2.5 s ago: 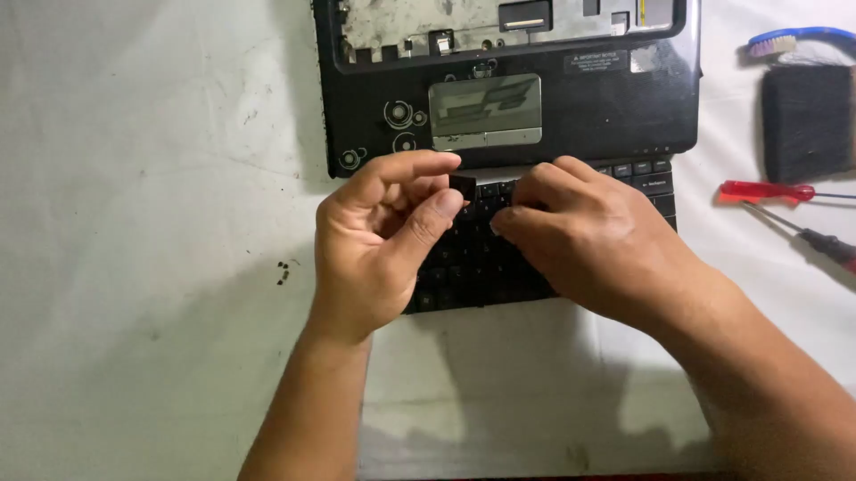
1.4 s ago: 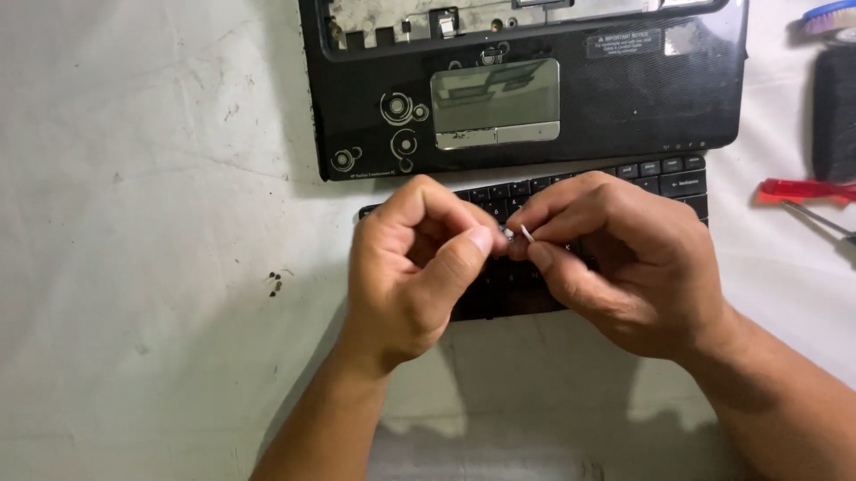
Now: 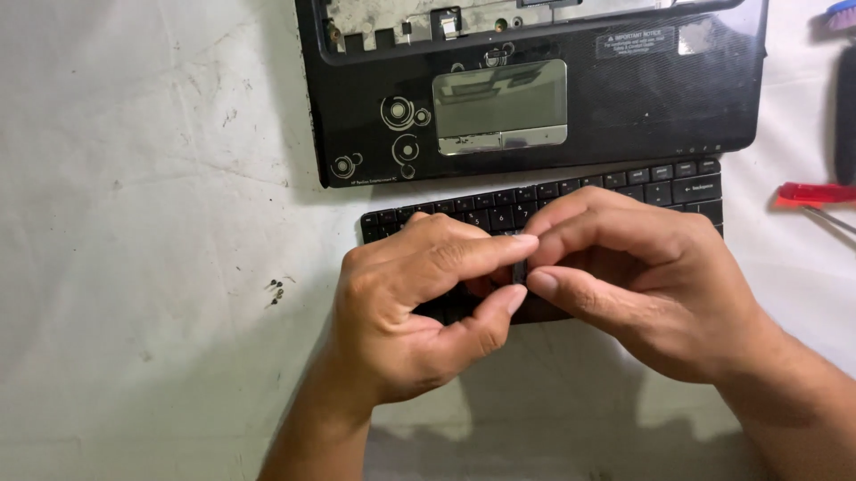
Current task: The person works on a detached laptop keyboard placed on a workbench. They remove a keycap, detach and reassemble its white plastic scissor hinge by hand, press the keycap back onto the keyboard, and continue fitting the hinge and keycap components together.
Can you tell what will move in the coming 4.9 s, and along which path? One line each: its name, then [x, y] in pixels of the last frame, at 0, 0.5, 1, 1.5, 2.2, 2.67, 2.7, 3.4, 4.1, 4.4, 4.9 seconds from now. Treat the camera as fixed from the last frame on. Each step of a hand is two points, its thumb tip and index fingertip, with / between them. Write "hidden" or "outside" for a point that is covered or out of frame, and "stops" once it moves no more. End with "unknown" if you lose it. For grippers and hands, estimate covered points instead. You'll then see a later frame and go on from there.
black keycap: [519, 271] [513, 276] [513, 287] [519, 275] [521, 277] [520, 269] [520, 268] [523, 272] [527, 276] [531, 284] [531, 282]
white plastic scissor hinge: hidden [533, 264] [540, 276] [538, 274] [539, 282] [540, 274] [540, 272] [533, 268] [534, 274] [538, 284] [538, 282]
left hand: [520, 287]/[529, 246] [514, 291]/[514, 257] [522, 299]/[521, 268] [521, 296]/[512, 245] [523, 291]/[521, 257] [521, 288]/[527, 246] [522, 288]/[529, 246] [521, 285]/[531, 260] [521, 296]/[527, 252] [526, 306]/[534, 257] [527, 301]/[538, 262]
right hand: [540, 283]/[534, 276] [552, 285]/[540, 264] [549, 305]/[549, 268] [542, 305]/[548, 264] [535, 309]/[546, 277] [557, 272]/[547, 268] [558, 271]/[547, 266] [550, 270]/[556, 271] [582, 262]/[560, 256] [559, 278]/[545, 255] [554, 288]/[552, 264]

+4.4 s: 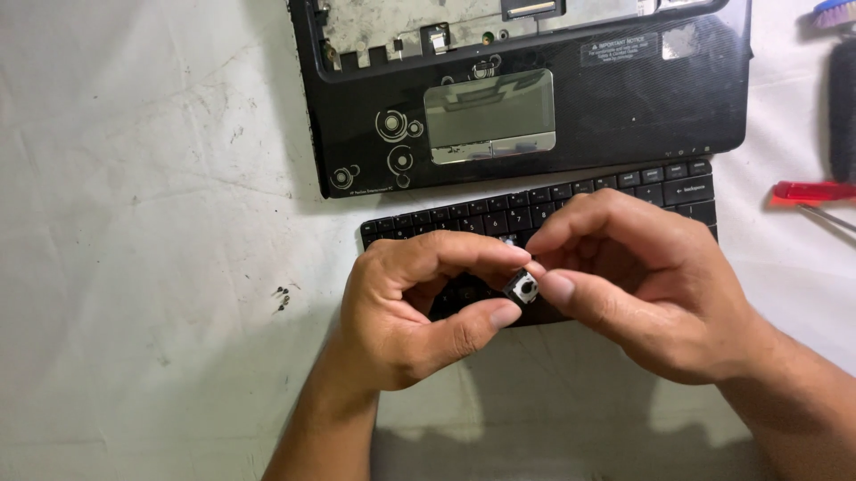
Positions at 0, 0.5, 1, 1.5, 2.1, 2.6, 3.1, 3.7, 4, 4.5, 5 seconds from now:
black keycap: [518, 287] [518, 285] [509, 269] [503, 269] [516, 282] [508, 281] [514, 285] [514, 286] [504, 271] stops
white plastic scissor hinge: [526, 287] [526, 285] [522, 269] [518, 270] [530, 276] [531, 284] [521, 289] [529, 287] [530, 277] [545, 262] [532, 270]
left hand: [514, 309]/[521, 261] [515, 304]/[524, 266] [504, 287]/[509, 251] [500, 287]/[501, 249] [519, 302]/[524, 262] [511, 305]/[515, 261] [512, 308]/[519, 262] [513, 304]/[517, 262] [499, 288]/[503, 251] [489, 278]/[491, 244] [494, 284]/[499, 246]
right hand: [547, 282]/[534, 259] [542, 291]/[541, 267] [541, 286]/[544, 264] [556, 274]/[541, 261] [541, 284]/[537, 249] [544, 293]/[538, 285] [539, 296]/[539, 291] [542, 284]/[533, 282] [544, 282]/[542, 284] [554, 276]/[537, 241] [549, 274]/[542, 245]

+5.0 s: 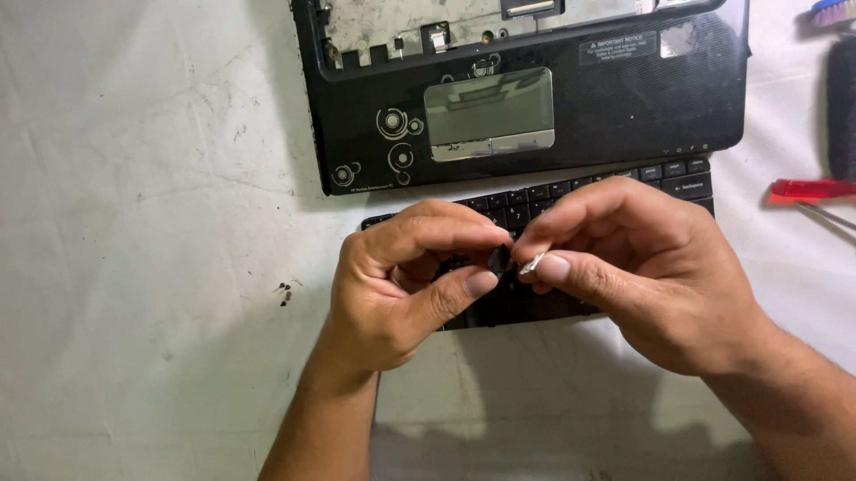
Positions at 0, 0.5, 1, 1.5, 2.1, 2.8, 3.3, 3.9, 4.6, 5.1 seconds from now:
black keycap: [498, 261] [500, 258] [506, 264] [503, 260] [509, 259] [516, 264] [519, 261] [518, 257] stops
left hand: [493, 278]/[497, 241] [490, 274]/[506, 234] [498, 278]/[514, 242] [496, 277]/[505, 243] [503, 275]/[506, 246] [515, 282]/[519, 252] [513, 281]/[515, 248] [511, 276]/[513, 244] [504, 269]/[510, 242] [501, 269]/[500, 245]
right hand: [547, 269]/[540, 240] [543, 266]/[556, 240] [536, 271]/[565, 234] [535, 271]/[534, 244] [534, 264]/[527, 243] [538, 266]/[532, 247] [540, 261]/[539, 239] [536, 261]/[541, 246] [534, 260]/[530, 253] [528, 258]/[530, 247]

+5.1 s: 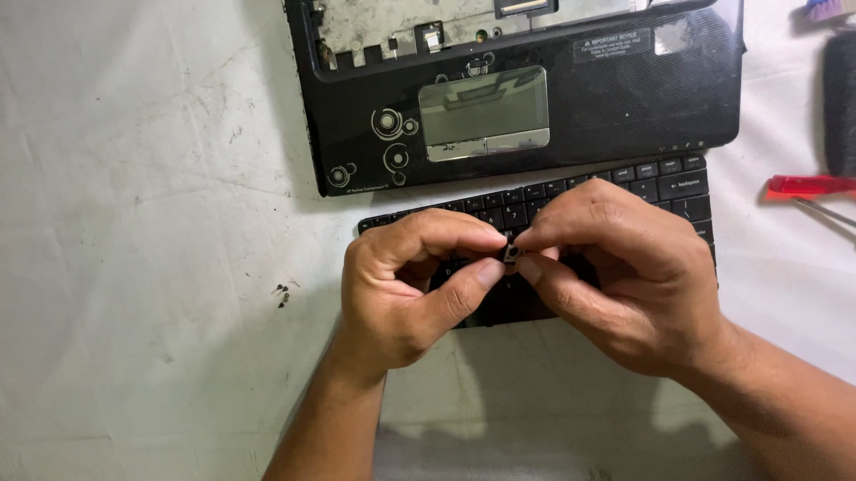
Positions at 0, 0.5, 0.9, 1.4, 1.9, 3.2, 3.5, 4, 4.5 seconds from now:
white plastic scissor hinge: [512, 253] [510, 248] [511, 244] [533, 246] [521, 240] [510, 249] [510, 243] stops
left hand: [496, 267]/[495, 244] [495, 260]/[502, 225] [498, 259]/[506, 227] [509, 266]/[504, 236] [507, 265]/[504, 229] [484, 255]/[502, 237] [498, 272]/[506, 219] [501, 266]/[509, 231] [501, 266]/[508, 226]
right hand: [523, 256]/[525, 245] [521, 250]/[524, 240] [517, 246]/[519, 235] [534, 245]/[557, 253] [534, 233]/[537, 248] [511, 258]/[519, 243] [519, 255]/[523, 235] [518, 255]/[521, 232] [525, 265]/[523, 235]

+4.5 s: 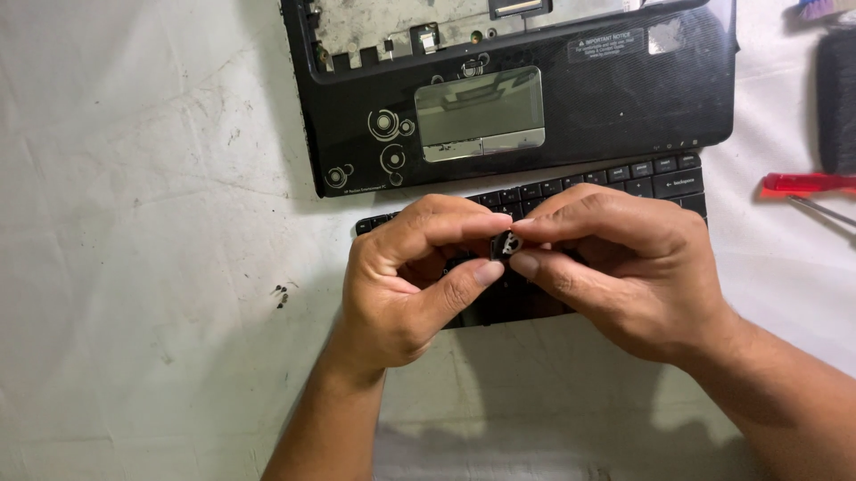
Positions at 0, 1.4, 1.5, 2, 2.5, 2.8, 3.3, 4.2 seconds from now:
black keycap: [502, 246] [488, 249] [487, 250] [478, 254] [479, 250] [480, 246] [492, 242] [498, 238]
left hand: [496, 266]/[503, 226] [476, 260]/[490, 213] [474, 264]/[489, 222] [461, 266]/[481, 222] [465, 267]/[468, 208] [470, 266]/[469, 212] [484, 262]/[486, 216] [501, 263]/[486, 227]
right hand: [521, 265]/[519, 234] [524, 256]/[526, 235] [529, 256]/[528, 242] [532, 253]/[530, 230] [533, 257]/[526, 228] [537, 252]/[532, 230] [534, 254]/[535, 231] [528, 249]/[537, 232]

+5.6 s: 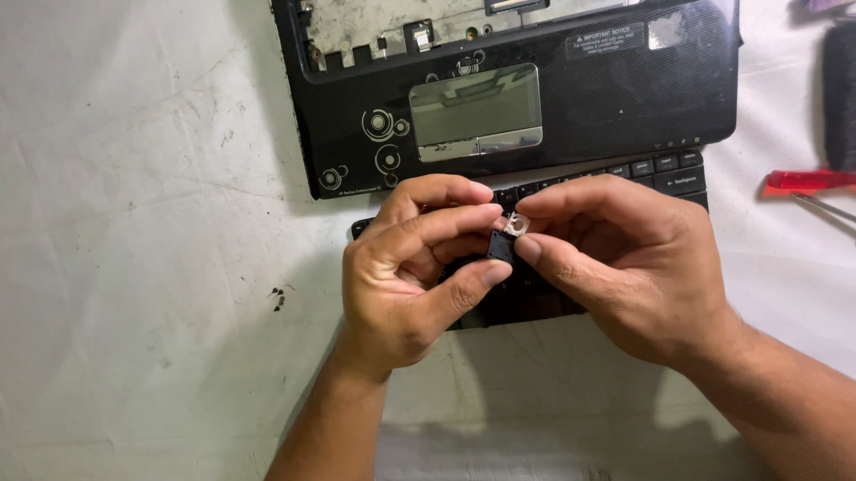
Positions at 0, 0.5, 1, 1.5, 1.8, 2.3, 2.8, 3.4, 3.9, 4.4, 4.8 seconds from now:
white plastic scissor hinge: [516, 224] [505, 240] [508, 242] [505, 250] [505, 252] [503, 252] [503, 257] [500, 249] [501, 252] stops
left hand: [501, 267]/[494, 216] [498, 269]/[489, 226] [494, 268]/[485, 224] [497, 267]/[493, 230] [498, 274]/[498, 233] [501, 277]/[500, 239] [501, 278]/[504, 237] [493, 262]/[501, 231] [495, 262]/[504, 238] [504, 274]/[503, 251] [506, 266]/[502, 247]
right hand: [526, 246]/[528, 210] [517, 260]/[515, 233] [521, 263]/[522, 236] [524, 270]/[514, 240] [522, 277]/[513, 247] [518, 272]/[517, 251] [510, 271]/[518, 254] [502, 261]/[520, 250] [517, 256]/[524, 240] [528, 259]/[522, 253] [526, 254]/[521, 251]

